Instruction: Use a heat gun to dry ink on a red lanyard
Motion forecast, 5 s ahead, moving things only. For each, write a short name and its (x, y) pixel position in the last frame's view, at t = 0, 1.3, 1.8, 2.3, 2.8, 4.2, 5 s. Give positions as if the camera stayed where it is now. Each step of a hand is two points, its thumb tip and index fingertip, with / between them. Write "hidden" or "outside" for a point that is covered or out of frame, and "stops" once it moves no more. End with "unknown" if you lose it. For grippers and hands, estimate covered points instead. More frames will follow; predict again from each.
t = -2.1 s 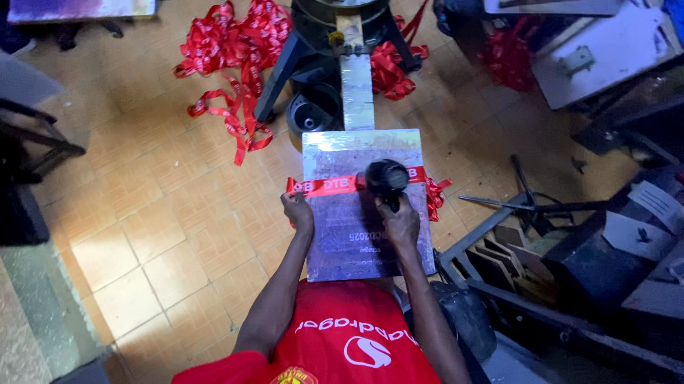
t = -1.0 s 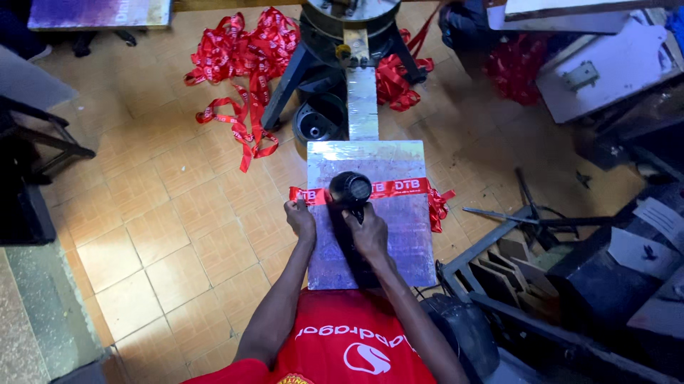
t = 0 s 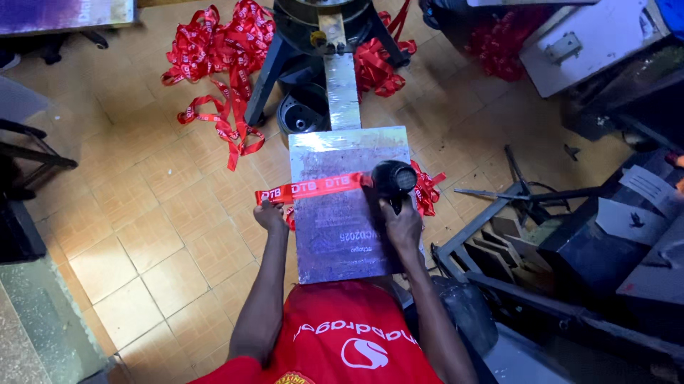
black heat gun: (393, 180) (329, 188) (351, 188) (329, 194) (388, 187) (392, 175) (364, 181)
red printed lanyard: (347, 181) (357, 179) (329, 184) (357, 179) (349, 180) (347, 181) (337, 183)
left hand: (265, 198)/(265, 202) (278, 195)/(276, 199) (272, 193)/(268, 198) (285, 187)/(289, 191) (293, 191)/(282, 190) (293, 192)/(283, 189) (291, 186)/(293, 202)
right hand: (384, 199)/(396, 198) (333, 210)/(342, 203) (349, 207)/(362, 204) (327, 214)/(338, 209) (375, 206)/(390, 200) (386, 192)/(395, 196) (356, 201)/(366, 203)

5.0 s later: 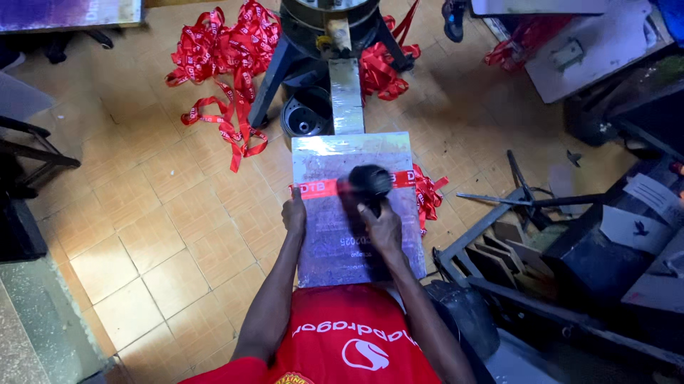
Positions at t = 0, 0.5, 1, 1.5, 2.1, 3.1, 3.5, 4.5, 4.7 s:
black heat gun: (370, 185) (318, 186) (339, 188) (394, 186) (416, 185) (367, 178) (327, 177) (386, 183) (389, 182)
red printed lanyard: (342, 186) (357, 182) (366, 181) (354, 184) (355, 183) (341, 185) (358, 182) (346, 184) (345, 182)
left hand: (296, 188)/(297, 203) (290, 187)/(298, 199) (293, 190)/(299, 198) (296, 190)/(301, 199) (290, 191)/(295, 195) (293, 187)/(298, 190) (291, 190)/(292, 196) (261, 192)/(260, 197) (257, 190)/(255, 194)
right hand: (362, 204)/(372, 207) (319, 206)/(332, 201) (338, 210)/(353, 206) (386, 205)/(398, 203) (406, 206)/(416, 205) (358, 199)/(370, 202) (325, 199)/(339, 196) (376, 199)/(391, 201) (382, 199)/(393, 203)

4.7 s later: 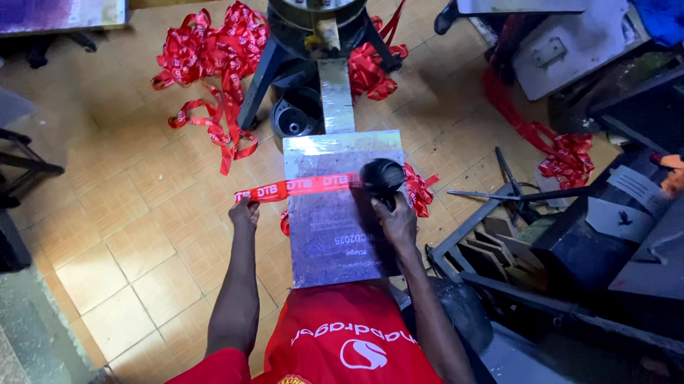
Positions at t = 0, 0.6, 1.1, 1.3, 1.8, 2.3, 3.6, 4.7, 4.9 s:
black heat gun: (383, 178) (374, 179) (368, 182) (374, 180) (366, 184) (365, 174) (414, 176) (419, 181) (382, 186)
left hand: (249, 191)/(247, 195) (348, 215)/(334, 193) (349, 216)/(334, 194) (349, 215)/(334, 194) (347, 217)/(333, 194) (345, 213)/(326, 194) (343, 213)/(325, 195) (337, 210)/(329, 194) (311, 197)/(300, 186)
right hand: (376, 195)/(387, 199) (368, 198)/(379, 201) (362, 200)/(374, 202) (368, 199)/(381, 202) (361, 202)/(371, 203) (357, 194)/(369, 196) (402, 196)/(415, 196) (405, 199)/(420, 197) (374, 203)/(386, 201)

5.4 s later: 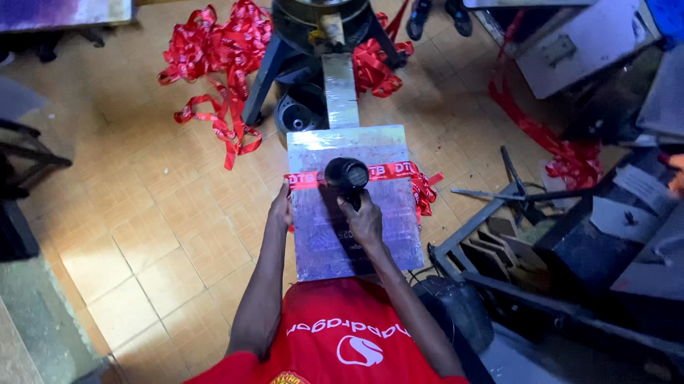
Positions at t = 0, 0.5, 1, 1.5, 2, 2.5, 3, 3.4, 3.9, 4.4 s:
black heat gun: (347, 178) (307, 176) (328, 178) (394, 175) (399, 177) (386, 172) (364, 171) (340, 181) (368, 173) (369, 182)
red printed lanyard: (370, 172) (349, 175) (358, 174) (345, 176) (337, 176) (330, 175) (339, 174) (360, 168) (337, 174) (339, 173)
left hand: (288, 179)/(298, 182) (276, 184)/(278, 183) (279, 175)/(278, 175) (278, 183)/(279, 186) (230, 184)/(227, 189) (216, 186)/(216, 195) (283, 178)/(290, 191) (289, 178)/(294, 183) (289, 180)/(291, 185) (288, 182)/(289, 187)
right hand: (341, 195)/(353, 195) (307, 197)/(319, 193) (326, 195)/(338, 194) (386, 193)/(396, 192) (388, 195)/(398, 194) (376, 186)/(386, 187) (356, 189)/(367, 192) (340, 201)/(353, 198) (364, 191)/(375, 192) (365, 202)/(378, 204)

